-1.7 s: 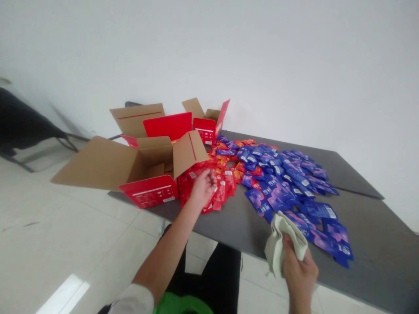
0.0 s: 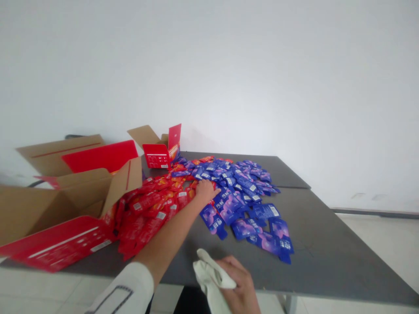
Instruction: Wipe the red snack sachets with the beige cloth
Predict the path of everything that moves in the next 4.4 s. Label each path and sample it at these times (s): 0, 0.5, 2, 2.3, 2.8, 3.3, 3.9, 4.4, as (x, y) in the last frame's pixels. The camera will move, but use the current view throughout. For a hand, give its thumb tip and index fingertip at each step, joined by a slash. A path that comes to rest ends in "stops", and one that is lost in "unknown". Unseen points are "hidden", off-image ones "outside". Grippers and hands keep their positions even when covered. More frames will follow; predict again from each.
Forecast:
beige cloth: (212, 279) (213, 282) (213, 283) (213, 284) (215, 286) (214, 282) (218, 271) (184, 254)
red snack sachet: hidden hidden hidden (203, 195) (186, 241) (191, 243) (193, 244) (197, 232)
left hand: (218, 189)/(211, 185) (219, 191)/(215, 186) (209, 186)/(207, 184) (192, 193)/(191, 197) (178, 244)/(176, 248) (180, 252)/(181, 237) (184, 274)/(189, 263) (181, 285)/(188, 277)
right hand: (215, 278)/(207, 269) (215, 278)/(207, 267) (216, 278)/(209, 264) (216, 278)/(210, 267) (215, 276)/(213, 274) (213, 273)/(212, 270) (219, 261)/(220, 261) (191, 253)/(183, 240)

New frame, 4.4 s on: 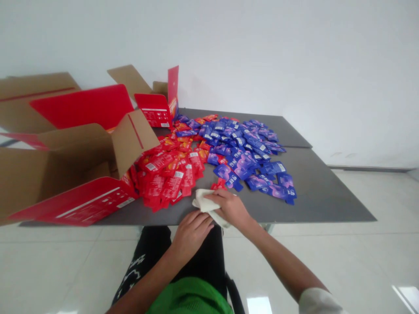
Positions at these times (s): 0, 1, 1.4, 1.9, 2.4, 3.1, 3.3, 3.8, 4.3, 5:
beige cloth: (208, 204) (216, 199) (209, 204) (213, 199) (216, 197) (218, 192) (210, 205) (208, 209) (213, 200) (237, 191)
red snack sachet: (218, 187) (211, 204) (217, 188) (209, 205) (211, 205) (212, 203) (217, 187) (217, 190) (207, 205) (217, 194)
left hand: (211, 225)/(215, 219) (211, 224)/(215, 216) (211, 224)/(214, 218) (211, 223)/(215, 217) (211, 223)/(215, 216) (211, 222)/(215, 217) (211, 223)/(214, 218) (210, 223)/(213, 219) (210, 223)/(214, 217) (219, 208)/(216, 201)
right hand: (215, 203)/(206, 194) (219, 199)/(211, 190) (217, 203)/(207, 194) (218, 199)/(209, 190) (219, 196)/(211, 187) (222, 193)/(213, 182) (216, 205)/(207, 196) (214, 208)/(206, 199) (218, 199)/(210, 189) (242, 190)/(237, 182)

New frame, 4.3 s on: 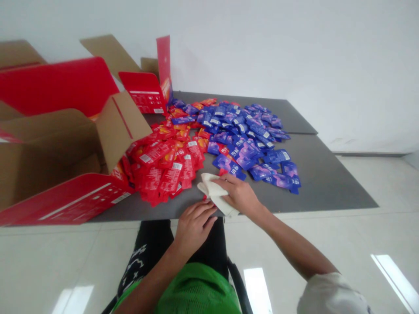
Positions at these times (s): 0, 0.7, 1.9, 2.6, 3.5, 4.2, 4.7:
beige cloth: (215, 192) (241, 183) (254, 193) (216, 191) (210, 197) (223, 180) (222, 182)
red snack sachet: (209, 198) (219, 186) (218, 189) (208, 197) (218, 180) (212, 192) (211, 193)
left hand: (213, 216)/(217, 210) (222, 201)/(219, 193) (217, 223)/(220, 210) (208, 219)/(216, 213) stops
right hand: (220, 191)/(211, 181) (247, 182)/(241, 174) (257, 186)/(253, 180) (223, 189)/(212, 178) (219, 191)/(208, 182) (226, 181)/(216, 172) (225, 181)/(215, 171)

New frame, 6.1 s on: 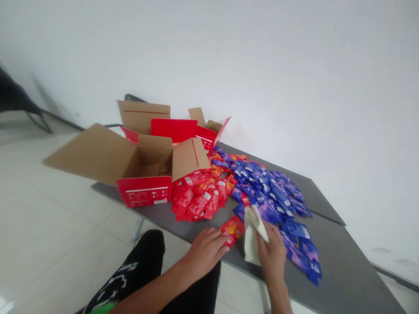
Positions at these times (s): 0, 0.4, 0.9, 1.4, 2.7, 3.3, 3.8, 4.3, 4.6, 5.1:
beige cloth: (253, 232) (270, 253) (268, 253) (266, 252) (264, 256) (263, 257) (263, 261) (268, 256) (268, 259) (267, 252)
red snack sachet: (232, 231) (235, 227) (223, 199) hidden hidden hidden hidden hidden hidden hidden
left hand: (228, 251)/(231, 242) (236, 249)/(232, 223) (224, 197)/(222, 201) (203, 168)/(205, 168) (219, 288)/(206, 310) (257, 233)/(255, 234) (231, 173)/(229, 167) (218, 170)/(217, 165) stops
right hand: (259, 229)/(257, 220) (272, 247)/(273, 250) unknown

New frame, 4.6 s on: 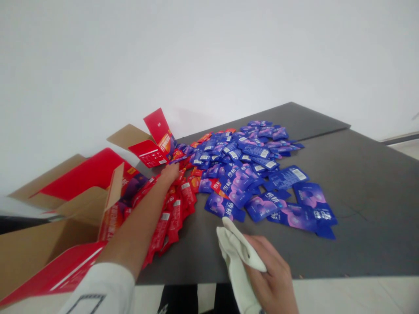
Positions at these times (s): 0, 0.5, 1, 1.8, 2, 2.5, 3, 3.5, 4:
beige cloth: (238, 261) (237, 250) (240, 259) (245, 248) (246, 248) (247, 242) (198, 255) (201, 257) (204, 251)
red snack sachet: hidden hidden (177, 154) (204, 243) (201, 242) (199, 239) (197, 228) stops
left hand: (182, 172)/(179, 168) (182, 169)/(178, 166) (174, 156)/(176, 156) (194, 221)/(197, 226) (195, 232)/(195, 214) (203, 296)/(206, 275) (198, 291)/(206, 276) stops
right hand: (247, 257)/(239, 236) (244, 252)/(236, 234) (243, 247)/(237, 234) (241, 241)/(248, 227) (241, 239)/(250, 229) (241, 237)/(250, 227) (204, 247)/(193, 239) (209, 248)/(196, 238) (209, 242)/(197, 232)

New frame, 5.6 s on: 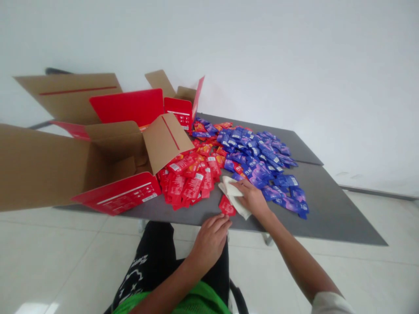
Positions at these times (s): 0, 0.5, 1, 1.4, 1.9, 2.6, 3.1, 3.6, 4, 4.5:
beige cloth: (234, 194) (233, 197) (228, 205) (230, 202) (227, 205) (230, 199) (227, 208) (254, 202) (267, 208) (267, 210)
red snack sachet: (227, 205) (227, 206) (225, 209) (225, 209) (231, 190) (226, 208) (233, 191) (232, 199) (233, 193) (224, 183)
left hand: (226, 231)/(233, 223) (225, 231)/(233, 222) (225, 231)/(233, 222) (225, 231)/(232, 222) (225, 231)/(232, 224) (225, 231)/(233, 222) (225, 230)/(232, 223) (237, 224)/(235, 209) (236, 206)/(232, 200) (227, 185)/(226, 195)
right hand: (238, 197)/(228, 187) (237, 197)/(228, 187) (235, 204)/(225, 194) (235, 202)/(226, 191) (234, 205)/(225, 194) (234, 200)/(226, 190) (232, 208)/(224, 199) (260, 203)/(256, 192) (271, 204)/(271, 200) (272, 205)/(270, 200)

